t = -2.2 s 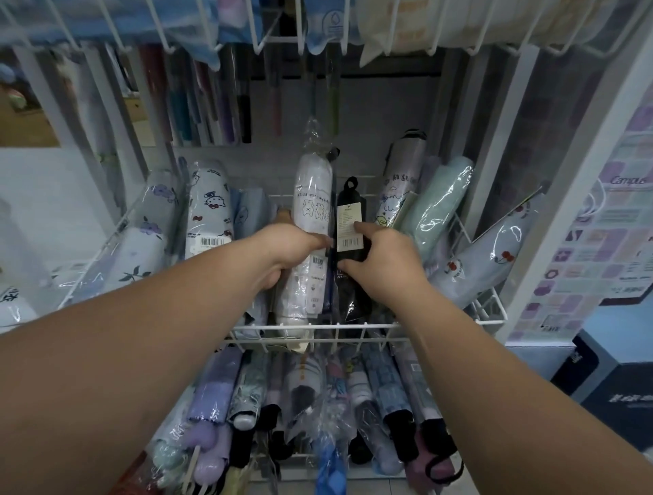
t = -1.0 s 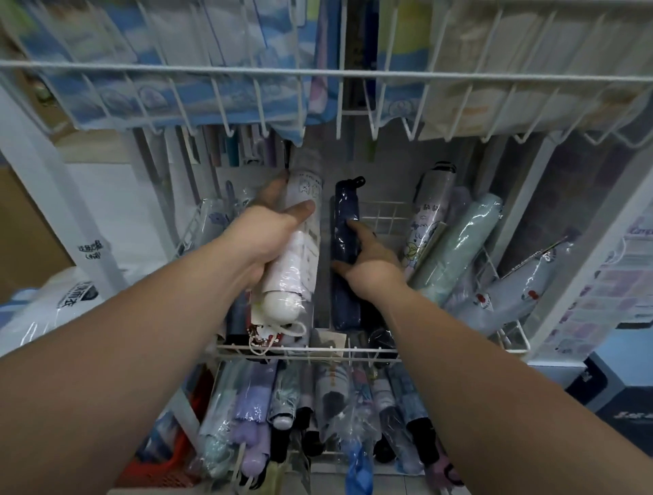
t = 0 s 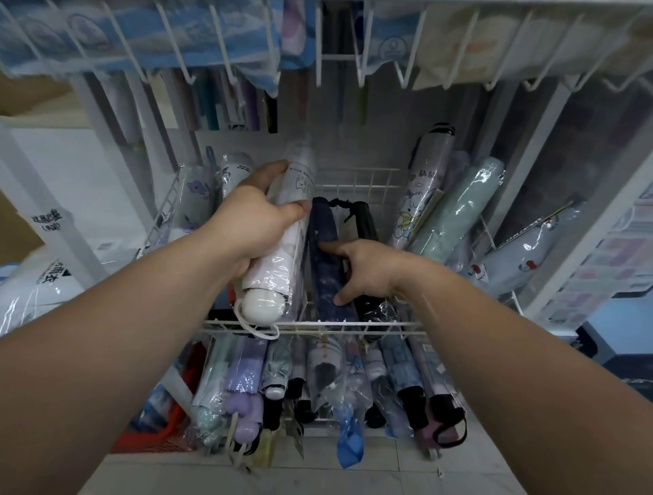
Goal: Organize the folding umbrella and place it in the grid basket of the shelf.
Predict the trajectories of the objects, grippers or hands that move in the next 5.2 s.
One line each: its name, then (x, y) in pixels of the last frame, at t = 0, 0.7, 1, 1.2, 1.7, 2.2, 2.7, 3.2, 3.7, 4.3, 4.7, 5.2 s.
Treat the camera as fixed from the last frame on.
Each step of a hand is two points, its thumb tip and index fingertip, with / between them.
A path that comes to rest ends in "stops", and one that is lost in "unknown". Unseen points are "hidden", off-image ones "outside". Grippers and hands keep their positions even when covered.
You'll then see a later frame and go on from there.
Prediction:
white folding umbrella: (283, 235) (304, 245) (327, 250) (322, 246) (327, 240) (329, 245) (323, 251) (315, 251) (315, 250) (317, 242) stops
navy folding umbrella: (329, 263) (334, 283) hidden hidden hidden hidden hidden hidden hidden hidden hidden hidden
black folding umbrella: (369, 263) (369, 263) (369, 263) (369, 263) (369, 263) (369, 263) (364, 266) (360, 262) (351, 258) (345, 239) (345, 239) hidden
white Hello Kitty folding umbrella: (233, 214) (233, 214) (233, 214) (233, 214) (233, 214) (233, 214) (233, 214) (233, 214) (233, 214) (243, 238) (254, 240) (367, 238)
left hand: (309, 200)/(287, 158) (331, 207)/(306, 168) (327, 236)/(328, 201) (347, 277)/(324, 212) (337, 318)/(330, 222) (335, 283)/(337, 223) (346, 272)/(333, 225) (335, 287)/(336, 233) (333, 284)/(335, 216) (234, 222)/(230, 210) (254, 235)/(250, 199) (369, 252)/(358, 209)
right hand: (337, 305)/(325, 245) (332, 229)/(328, 220) (331, 240)/(340, 213) (316, 232)/(333, 207) (328, 252)/(345, 219) (329, 270)/(339, 230) (344, 245)/(353, 228) (359, 271)/(360, 235) (343, 262)/(355, 229) (252, 222)/(262, 204) (259, 225)/(271, 195) (364, 227)/(374, 202)

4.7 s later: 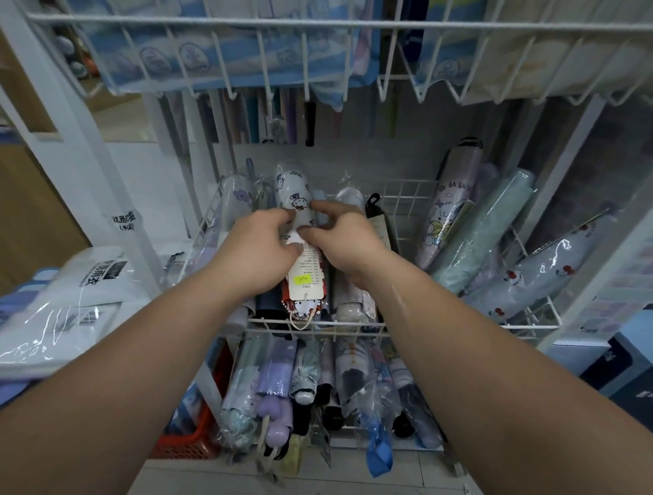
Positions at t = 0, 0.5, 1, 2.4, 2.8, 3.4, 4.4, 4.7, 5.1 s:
white Hello Kitty folding umbrella: (300, 243) (401, 244) (383, 258) (389, 261) stops
mint green folding umbrella: (482, 235) (482, 235) (482, 235) (489, 236) (480, 232) (461, 240) (464, 224) (426, 219) (304, 229)
pale blue cherry-print folding umbrella: (531, 274) (531, 274) (531, 274) (529, 272) (519, 254) (500, 245) (507, 237) (492, 210) (414, 218)
left hand: (298, 239)/(293, 206) (405, 257)/(392, 217) (402, 274)/(385, 228) (512, 268)/(499, 228) (482, 267)/(489, 218) (470, 252)/(454, 247) (470, 248)/(469, 228) (440, 212)/(439, 191) (301, 223)/(304, 199)
right hand: (300, 230)/(310, 204) (399, 234)/(407, 211) (380, 246)/(388, 226) (529, 286)/(557, 249) (515, 277)/(535, 233) (496, 262)/(538, 230) (505, 251)/(564, 201) (500, 210)/(536, 153) (417, 207)/(417, 156)

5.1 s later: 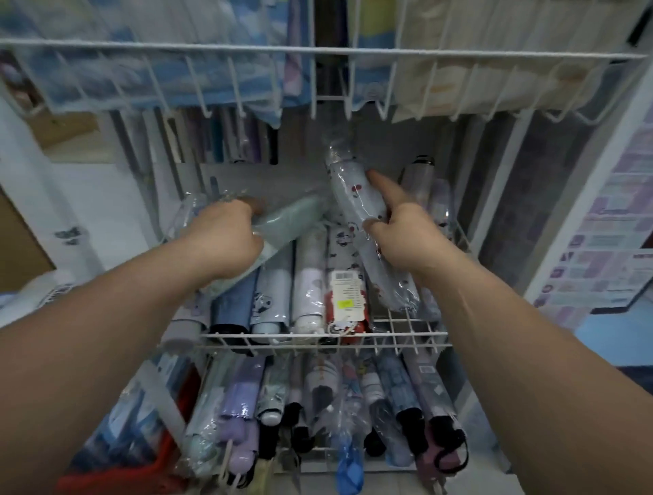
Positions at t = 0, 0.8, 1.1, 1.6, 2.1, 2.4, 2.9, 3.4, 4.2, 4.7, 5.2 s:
mint green folding umbrella: (265, 243) (248, 289) (248, 290) (260, 263) (252, 245) (252, 245) (252, 245) (252, 245) (252, 245) (250, 270) (255, 266)
pale blue cherry-print folding umbrella: (369, 230) (308, 251) (329, 261) (337, 253) (325, 265) (317, 258) (317, 258) (317, 258) (317, 258) (317, 260) (323, 259)
pink cartoon-print folding umbrella: (414, 199) (414, 199) (414, 199) (414, 199) (414, 199) (410, 226) (399, 246) (388, 271) (396, 284) stops
lilac folding umbrella: (439, 230) (439, 230) (439, 230) (439, 230) (439, 230) (442, 239) (438, 239) (427, 254) (421, 283) (412, 273) (412, 273)
left hand: (257, 236)/(262, 213) (280, 238)/(265, 212) (301, 257)/(317, 215) (266, 264)/(276, 219) (344, 244)/(339, 211) (411, 230)/(413, 195) (413, 223)/(416, 180) (406, 244)/(400, 221) (364, 238)/(374, 237) (242, 244)/(239, 232) (265, 280)/(272, 233)
right hand: (369, 219)/(368, 171) (297, 247)/(295, 219) (341, 281)/(332, 234) (332, 245)/(341, 225) (385, 239)/(394, 227) (434, 260)/(443, 228) (432, 269)/(429, 227) (420, 266)/(426, 226) (408, 264)/(410, 250) (295, 249)/(313, 226) (312, 252)/(318, 218)

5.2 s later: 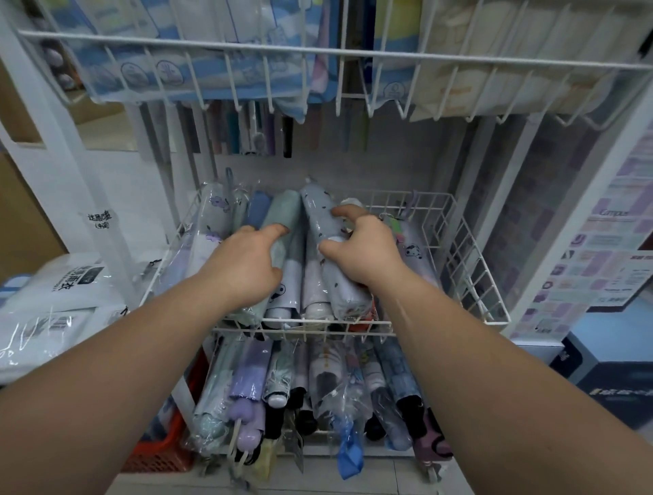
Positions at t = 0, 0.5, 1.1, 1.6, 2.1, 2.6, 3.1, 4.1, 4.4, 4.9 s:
mint green folding umbrella: (267, 255) (367, 255) (386, 260) (407, 254) (387, 261) stops
pale blue cherry-print folding umbrella: (334, 250) (443, 248) (446, 267) stops
purple floral folding umbrella: (207, 240) (207, 240) (207, 240) (207, 240) (207, 240) (209, 255) (229, 251) (418, 259) stops
left hand: (278, 268)/(285, 224) (375, 250)/(379, 208) (395, 257)/(391, 217) (384, 240)/(400, 226) (351, 266)/(345, 255) (213, 246)/(203, 228) (221, 247)/(223, 222) (317, 256)/(289, 231) (334, 279)/(298, 241) (315, 281)/(281, 239)
right hand: (323, 242)/(330, 211) (433, 235)/(440, 206) (447, 267)/(439, 264) (406, 245)/(414, 224) (377, 252)/(388, 232) (248, 238)/(252, 228) (223, 241)/(238, 216) (412, 253)/(415, 233) (393, 246)/(406, 231) (357, 263)/(362, 232)

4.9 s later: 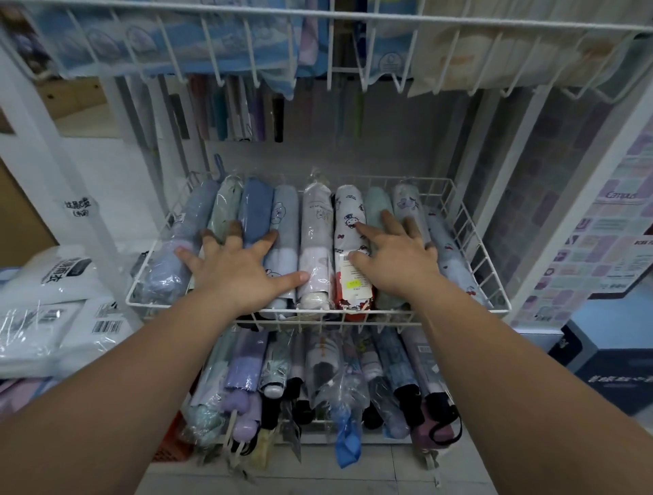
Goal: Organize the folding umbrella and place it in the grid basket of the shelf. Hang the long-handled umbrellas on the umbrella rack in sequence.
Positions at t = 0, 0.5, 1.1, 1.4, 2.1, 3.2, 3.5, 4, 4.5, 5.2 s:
left hand: (309, 270)/(274, 227) (307, 251)/(278, 216) (611, 367)/(575, 321) outside outside outside outside outside unknown
right hand: (352, 251)/(358, 219) (352, 240)/(369, 212) (624, 356)/(623, 337) outside outside outside outside outside unknown

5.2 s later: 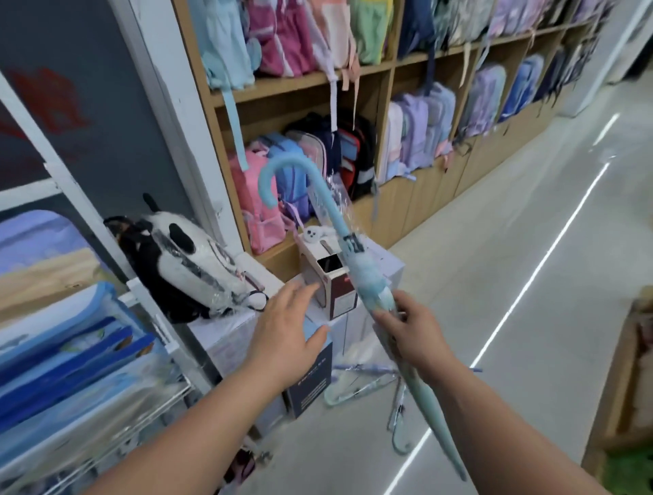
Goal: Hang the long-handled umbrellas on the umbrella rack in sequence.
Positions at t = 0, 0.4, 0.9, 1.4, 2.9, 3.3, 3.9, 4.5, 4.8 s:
long mint umbrella with blue handle: (388, 311) (338, 225) (221, 31) hidden hidden hidden hidden hidden outside
left hand: (325, 322)/(315, 281) (337, 332)/(335, 299) (262, 213)/(249, 184) outside outside outside outside outside outside
right hand: (376, 311)/(375, 304) (337, 205)/(329, 199) (270, 173)/(263, 143) (112, 139)/(100, 64) outside outside outside outside outside

